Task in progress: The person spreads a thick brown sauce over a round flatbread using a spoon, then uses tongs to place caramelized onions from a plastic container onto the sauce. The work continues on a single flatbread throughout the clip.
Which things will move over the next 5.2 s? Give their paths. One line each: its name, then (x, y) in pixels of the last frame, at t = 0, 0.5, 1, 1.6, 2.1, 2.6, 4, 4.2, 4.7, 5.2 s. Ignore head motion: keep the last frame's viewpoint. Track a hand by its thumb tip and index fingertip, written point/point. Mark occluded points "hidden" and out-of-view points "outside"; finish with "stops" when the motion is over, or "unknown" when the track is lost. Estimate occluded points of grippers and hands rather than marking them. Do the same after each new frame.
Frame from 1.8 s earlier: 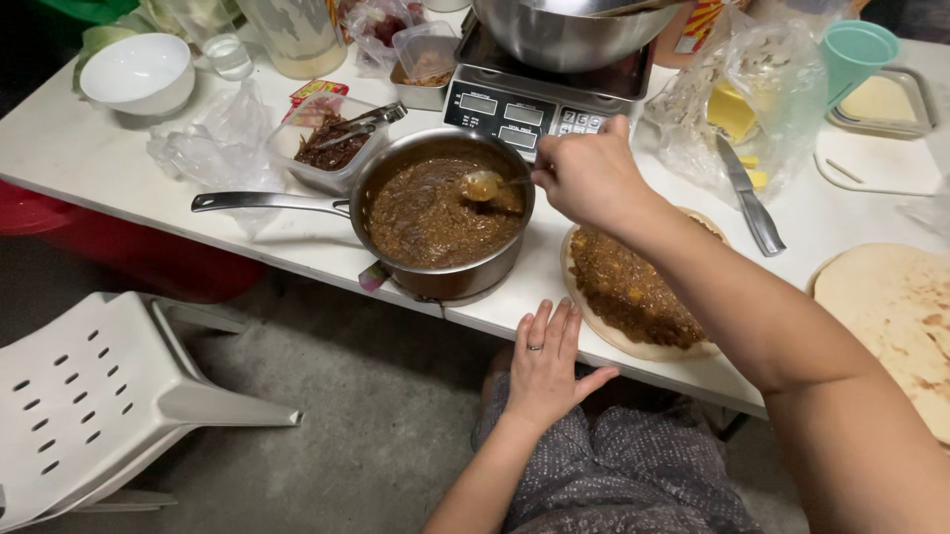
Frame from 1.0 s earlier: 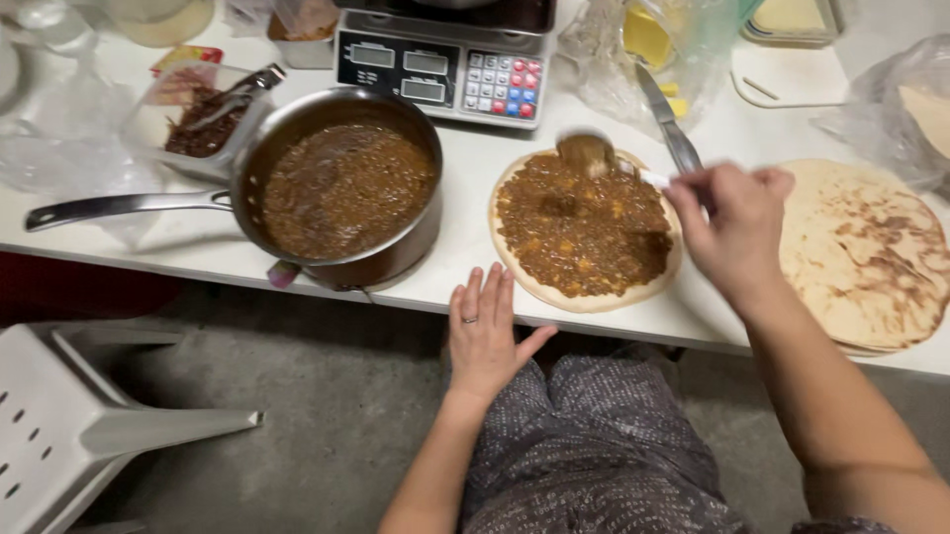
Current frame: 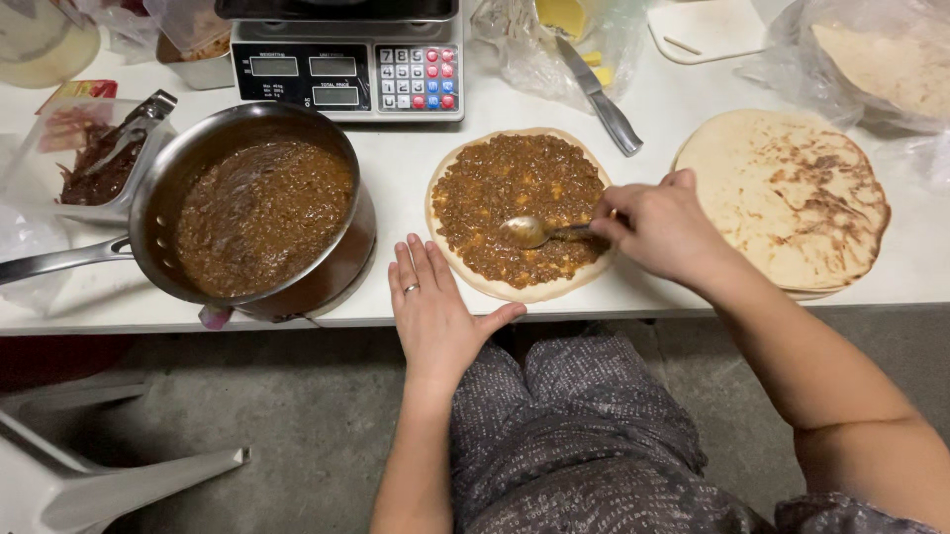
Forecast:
metal spoon: (560, 231) (530, 219) (525, 198) (530, 218) (514, 223) (569, 225) (572, 224) (562, 230) (391, 138) (291, 117)
right hand: (594, 230)/(605, 229) (562, 217)/(572, 213) (559, 199)/(567, 197) (563, 216)/(569, 214) (542, 221)/(555, 218) (602, 222)/(611, 219) (606, 227)/(615, 223) (600, 232)/(606, 229) (439, 142)/(454, 137) (335, 141)/(338, 140)

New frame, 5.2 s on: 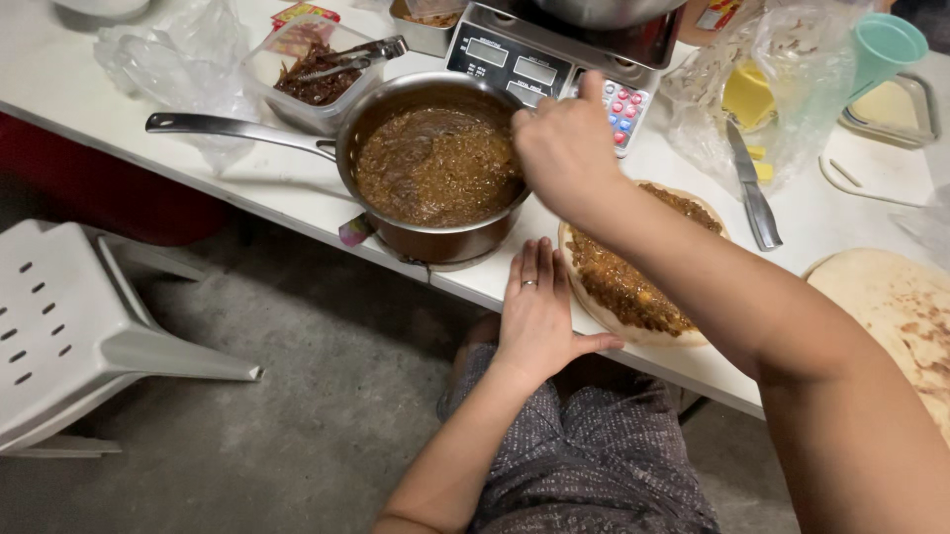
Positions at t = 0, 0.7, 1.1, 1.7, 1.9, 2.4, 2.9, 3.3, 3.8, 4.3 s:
metal spoon: (512, 104) (582, 137) (705, 254) (699, 280) (708, 281) (709, 304) (701, 307) (732, 311) (740, 313) (704, 297)
left hand: (618, 344)/(549, 249) (618, 347)/(548, 252) (618, 343)/(550, 250) (614, 344)/(550, 252) (613, 344)/(548, 254) (613, 344)/(550, 254) (612, 346)/(549, 257) (610, 347)/(549, 256) (610, 347)/(548, 257) (598, 346)/(540, 258)
right hand: (537, 138)/(539, 138) (637, 165)/(636, 164) (745, 270)/(754, 280) (737, 289)/(737, 293) (745, 293)/(750, 301) (747, 320)/(756, 321) (739, 320)/(744, 320) (771, 323)/(778, 325) (775, 333)/(777, 333) (733, 312)/(738, 312)

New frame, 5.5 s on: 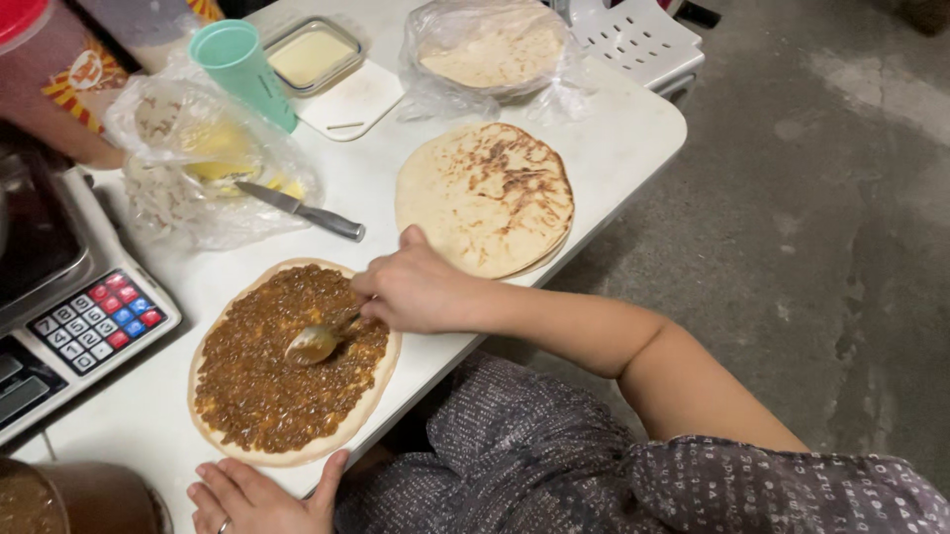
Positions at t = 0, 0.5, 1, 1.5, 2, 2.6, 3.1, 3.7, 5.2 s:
metal spoon: (340, 328) (339, 319) (338, 311) (304, 304) (339, 283) (326, 289) (311, 306) (317, 314) (343, 260)
left hand: (342, 457)/(221, 463) (347, 452)/(228, 463) (360, 436)/(224, 454) stops
right hand: (367, 319)/(372, 309) (366, 306)/(369, 302) (361, 292)/(368, 287) (331, 286)/(338, 281) (362, 267)/(370, 263) (348, 272)/(356, 268) (329, 288)/(338, 282) (337, 296)/(344, 289) (359, 246)/(372, 243)

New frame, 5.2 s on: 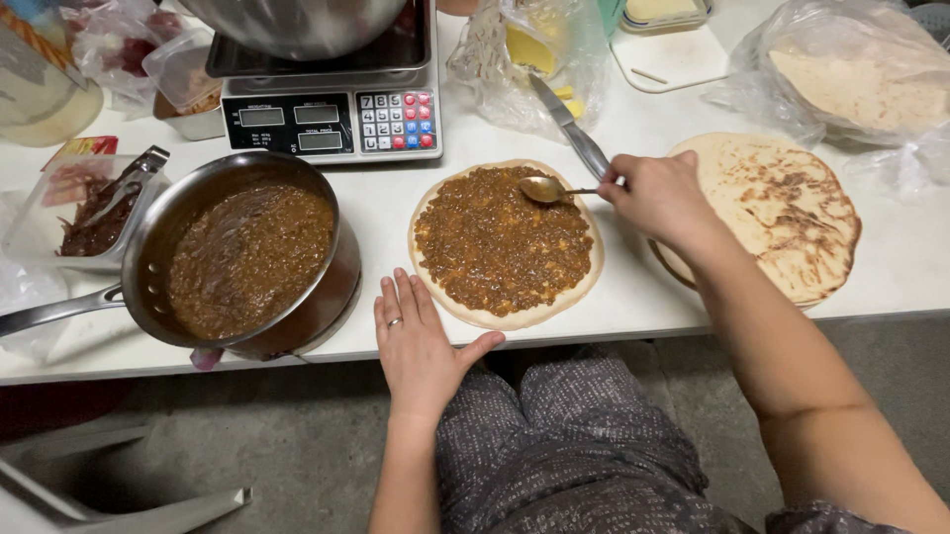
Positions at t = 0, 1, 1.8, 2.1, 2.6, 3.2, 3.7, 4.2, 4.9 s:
metal spoon: (576, 191) (567, 212) (553, 187) (543, 196) (586, 205) (595, 229) (608, 233) (618, 228) (593, 231)
right hand: (600, 189)/(608, 193) (597, 209)/(604, 214) (580, 186)/(586, 189) (564, 196)/(570, 198) (616, 205)/(626, 207) (625, 231)/(631, 232) (646, 230)/(654, 230) (652, 233)/(659, 237) (627, 232)/(633, 233)

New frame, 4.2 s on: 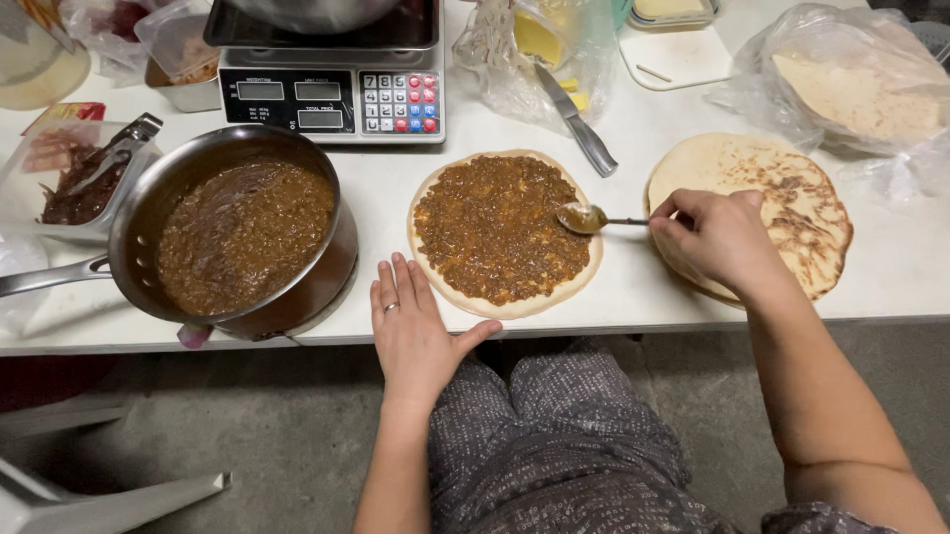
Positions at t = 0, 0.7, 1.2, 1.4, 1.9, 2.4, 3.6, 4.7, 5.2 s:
metal spoon: (617, 221) (593, 223) (591, 203) (593, 219) (564, 228) (596, 229) (576, 218) (546, 186) (557, 177)
right hand: (651, 227)/(658, 231) (627, 225)/(633, 226) (625, 208)/(629, 209) (625, 219)/(630, 221) (597, 224)/(600, 222) (631, 236)/(637, 237) (611, 218)/(613, 219) (576, 189)/(580, 190) (582, 172)/(587, 173)

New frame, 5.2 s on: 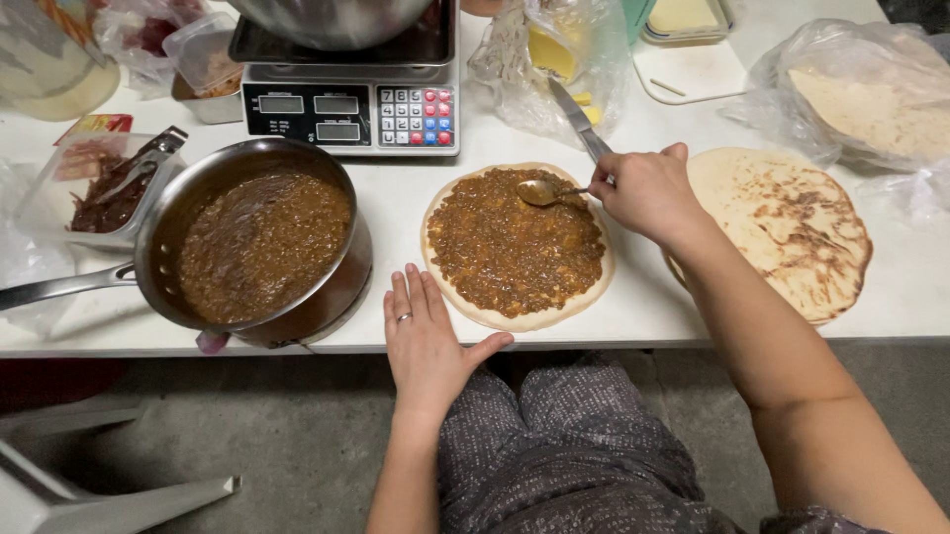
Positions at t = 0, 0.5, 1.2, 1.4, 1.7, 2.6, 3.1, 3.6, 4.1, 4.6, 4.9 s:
metal spoon: (570, 191) (589, 202) (381, 170) (320, 182) (312, 212) (348, 197) stops
left hand: (511, 337)/(421, 276) (510, 337)/(420, 275) (509, 338)/(414, 275) (505, 337)/(409, 273) (501, 338)/(409, 274) (508, 335)/(424, 277) (508, 331)/(437, 271) (108, 329)/(132, 336) outside/(23, 247) outside (110, 178)/(67, 225)
right hand: (595, 187)/(601, 188) (613, 204)/(620, 206) (429, 172)/(434, 165) (328, 159)/(325, 160) (271, 183)/(292, 163) (620, 195)/(627, 179) (595, 138)/(600, 129) (615, 116)/(616, 113) (609, 110)/(614, 104) stops

